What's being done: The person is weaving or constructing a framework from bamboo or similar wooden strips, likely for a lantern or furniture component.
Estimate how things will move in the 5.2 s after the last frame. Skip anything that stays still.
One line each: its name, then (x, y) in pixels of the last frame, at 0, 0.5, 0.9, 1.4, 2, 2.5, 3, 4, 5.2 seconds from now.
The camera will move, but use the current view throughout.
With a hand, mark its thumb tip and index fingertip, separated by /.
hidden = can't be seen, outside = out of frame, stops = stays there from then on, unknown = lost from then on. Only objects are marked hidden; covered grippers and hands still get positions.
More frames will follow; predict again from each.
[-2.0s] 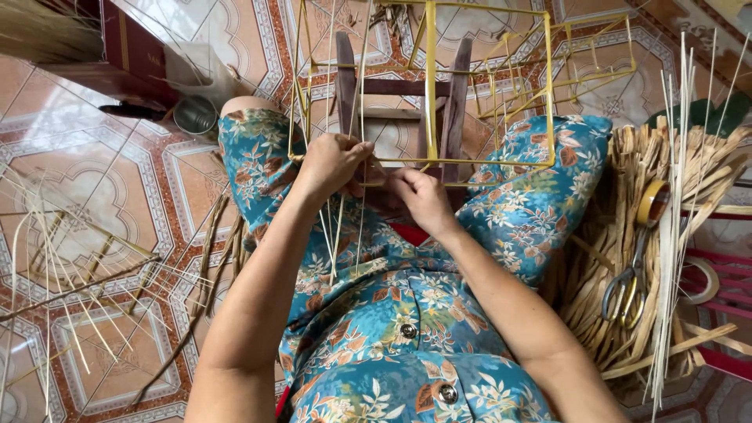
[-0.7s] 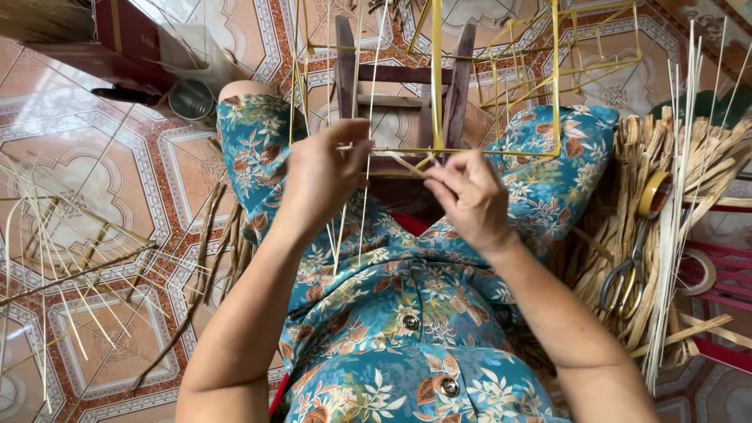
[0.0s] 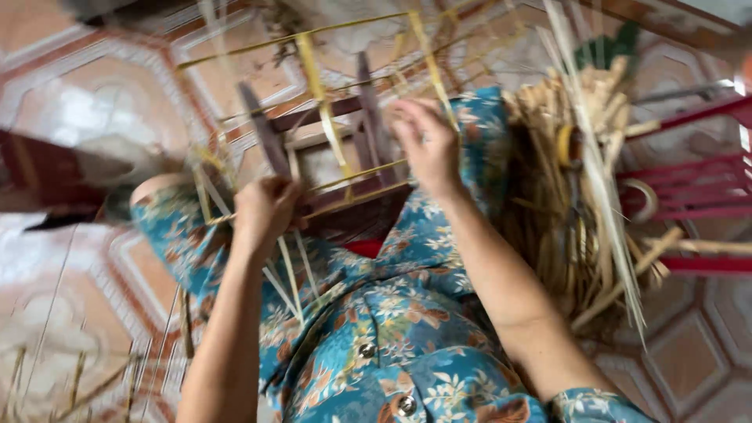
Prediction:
thin white bamboo stick: hidden (607, 124) (617, 111) (632, 114) (626, 119) (629, 133) (519, 144) (292, 165) (275, 151)
short tan binding strip: (300, 139) (300, 133) (299, 136) (297, 139) (295, 142) (298, 138) (296, 136) (273, 138) (316, 196)
left hand: (298, 182)/(300, 193) (300, 183)/(303, 192) (299, 185)/(302, 192) (299, 185)/(301, 193) (297, 184)/(300, 192) (296, 181)/(303, 192) (296, 177)/(297, 182) (291, 178)/(288, 178) (291, 169)/(298, 180)
right hand: (405, 121)/(402, 102) (613, 193)/(619, 192) (631, 193)/(635, 190) (619, 197)/(616, 194) (608, 199)/(612, 197) (636, 185)/(636, 176) unknown

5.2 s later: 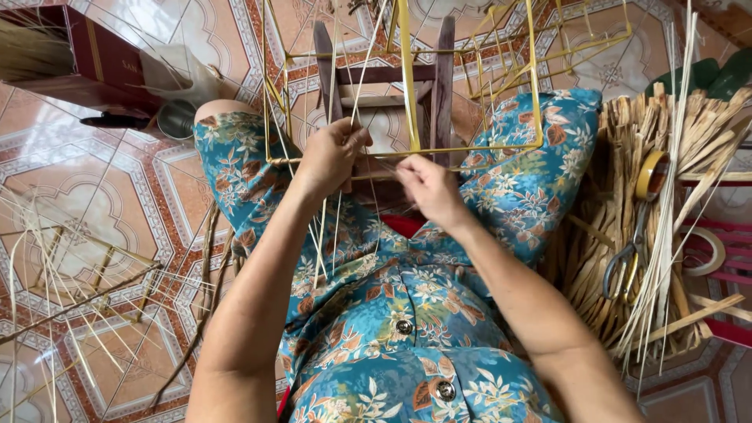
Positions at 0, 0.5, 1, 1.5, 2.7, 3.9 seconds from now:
thin white bamboo stick: (356, 108) (354, 109) (357, 112) (374, 115) (357, 104) (343, 73)
thin white bamboo stick: hidden hidden hidden hidden (733, 161) (725, 175)
short tan binding strip: (382, 165) (399, 109) (383, 168) (395, 117) (407, 151) (404, 136)
left hand: (368, 131)/(369, 144) (376, 141)/(368, 142) (370, 142)/(367, 157) (384, 144)/(378, 156) (370, 151)/(364, 118) (383, 148)/(380, 156)
right hand: (401, 170)/(395, 172) (415, 155)/(395, 155) (389, 174)/(383, 168) (414, 164)/(397, 165) (415, 144)/(397, 141) (672, 230)/(678, 229)

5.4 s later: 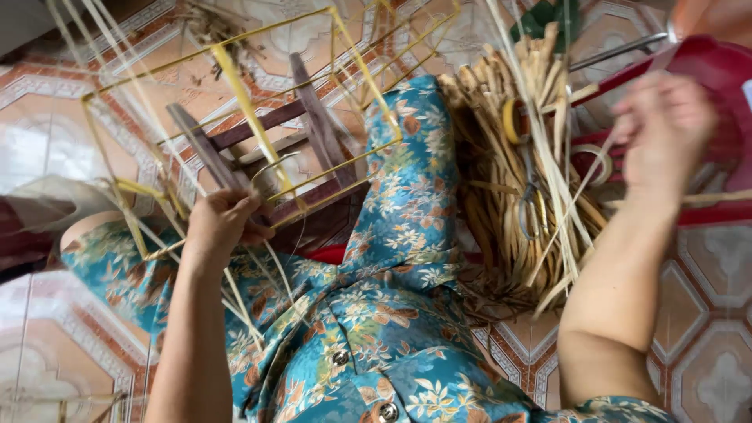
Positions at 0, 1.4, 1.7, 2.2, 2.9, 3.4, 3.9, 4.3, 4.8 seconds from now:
yellow wire basket frame: (244, 129) (248, 124) (251, 122) (253, 127) (259, 122) (256, 119) (247, 117) (248, 115) (247, 123)
thin white bamboo stick: (188, 147) (220, 163) (224, 163) (225, 162) (227, 161) (225, 158) (222, 154) (230, 154) (225, 158)
thin white bamboo stick: (593, 170) (302, 104) (229, 161) (218, 170) (228, 164) (218, 165) (202, 164) (211, 164) (209, 166)
short tan binding strip: (268, 170) (262, 166) (263, 164) (256, 173) (269, 165) (287, 199) (254, 168) (282, 192) (267, 174)
left hand: (254, 193)/(260, 202) (255, 186)/(253, 191) (254, 188)/(254, 191) (254, 186)/(254, 189) (255, 188)/(267, 190) (259, 181)/(265, 186) (263, 178)/(259, 187) (262, 183)/(268, 195) (268, 182)/(262, 187)
right hand: (650, 90)/(648, 87) outside (247, 92)/(242, 98) (234, 126)/(233, 129) (281, 217)/(271, 183) (297, 198)/(300, 209) (291, 207)/(283, 194) (292, 205)/(289, 203) (296, 194)/(288, 190)

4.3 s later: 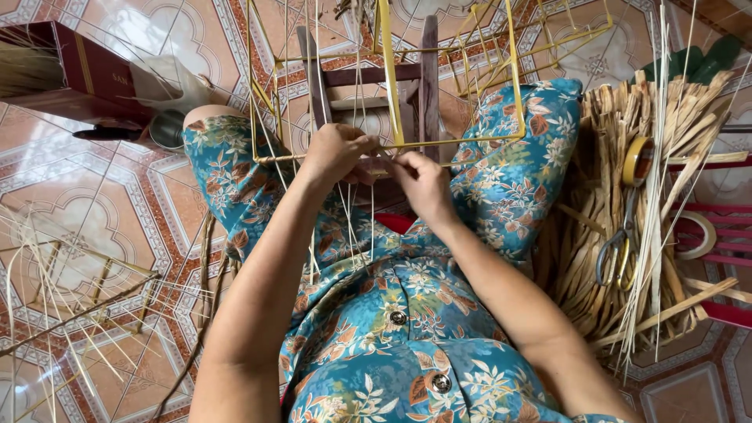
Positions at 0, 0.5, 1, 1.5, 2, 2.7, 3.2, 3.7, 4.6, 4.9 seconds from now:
yellow wire basket frame: (387, 68) (385, 75) (388, 71) (388, 74) (381, 81) (379, 85) (373, 87) (384, 79) stops
thin white bamboo stick: (355, 100) (352, 102) (358, 101) (356, 95) (346, 85) (332, 70) (330, 62) (356, 98) (354, 104) (351, 104)
thin white bamboo stick: (363, 100) (367, 101) (370, 101) (371, 96) (365, 81) (369, 68) (363, 76) (367, 99) stops
thin white bamboo stick: hidden (712, 147) (712, 147) (712, 147) (734, 157) (750, 163) outside (497, 73) (380, 107) (379, 119)
short tan binding strip: (385, 153) (384, 130) (385, 158) (389, 150) (376, 122) (378, 121) hidden hidden hidden hidden
left hand: (373, 137)/(372, 151) (381, 138)/(372, 141) (372, 141)/(378, 152) (370, 142)/(367, 110) (384, 147)/(383, 144) (381, 146)/(380, 150) (376, 150)/(375, 150) (386, 141)/(382, 143) (380, 142)/(377, 144) (378, 141)/(374, 142)
right hand: (390, 168)/(387, 165) (405, 158)/(397, 152) (393, 170)/(392, 170) (402, 141)/(393, 148) (450, 144)/(438, 143) (700, 231)/(701, 229) outside (568, 23)/(567, 20) (388, 83)/(386, 85) (405, 132)/(405, 132)

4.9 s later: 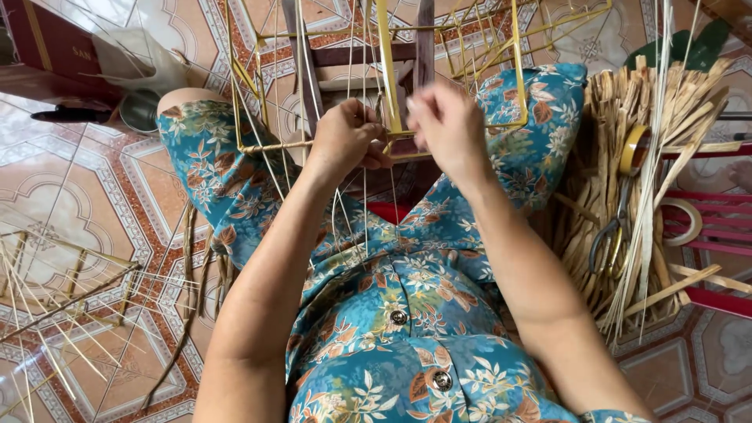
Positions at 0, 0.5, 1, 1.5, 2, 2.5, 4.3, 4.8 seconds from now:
yellow wire basket frame: (380, 59) (383, 56) (384, 54) (386, 53) (379, 55) (391, 48) (389, 57) (398, 45)
thin white bamboo stick: (385, 100) (397, 107) (395, 105) (399, 104) (404, 100) hidden hidden hidden
short tan binding strip: hidden (383, 153) (384, 150) (385, 147) (386, 144) (398, 121) hidden hidden
long flat dried fiber strip: (667, 294) (667, 294) (667, 294) (667, 294) (667, 294) (667, 294) (729, 292) (681, 187)
left hand: (377, 123)/(374, 124) (377, 122)/(375, 121) (377, 122)/(369, 120) (375, 123)/(381, 132) (381, 124)/(382, 133) (397, 129)/(389, 128) (392, 129)/(390, 127) (392, 124)/(391, 127)
right hand: (408, 113)/(407, 114) (384, 182)/(383, 188) (399, 172)/(386, 163) (371, 176)/(388, 131) (391, 154)/(380, 162) (417, 124)/(404, 134) outside (695, 154)/(717, 137)

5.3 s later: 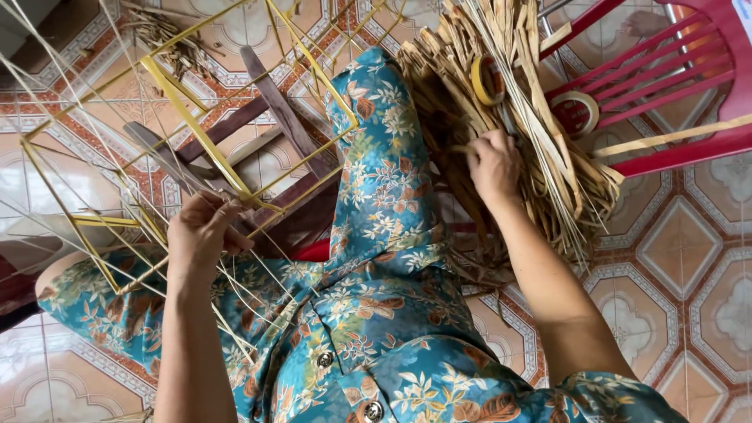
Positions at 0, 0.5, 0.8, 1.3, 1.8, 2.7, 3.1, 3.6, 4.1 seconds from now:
tapered dried fiber strip: hidden hidden hidden (417, 101) (454, 79) (419, 75) stops
folded dried fiber strip: (468, 149) (469, 122) (435, 123) (442, 140) (448, 157) (462, 123) (515, 84) (531, 64) (551, 46)
right hand: (469, 152)/(474, 147) (494, 128)/(501, 114) (451, 122)/(443, 119) (419, 99)/(418, 101) (463, 81)/(453, 76) (471, 133)/(478, 132) (501, 125)/(496, 121) (535, 89)/(538, 87) (540, 75)/(540, 76)

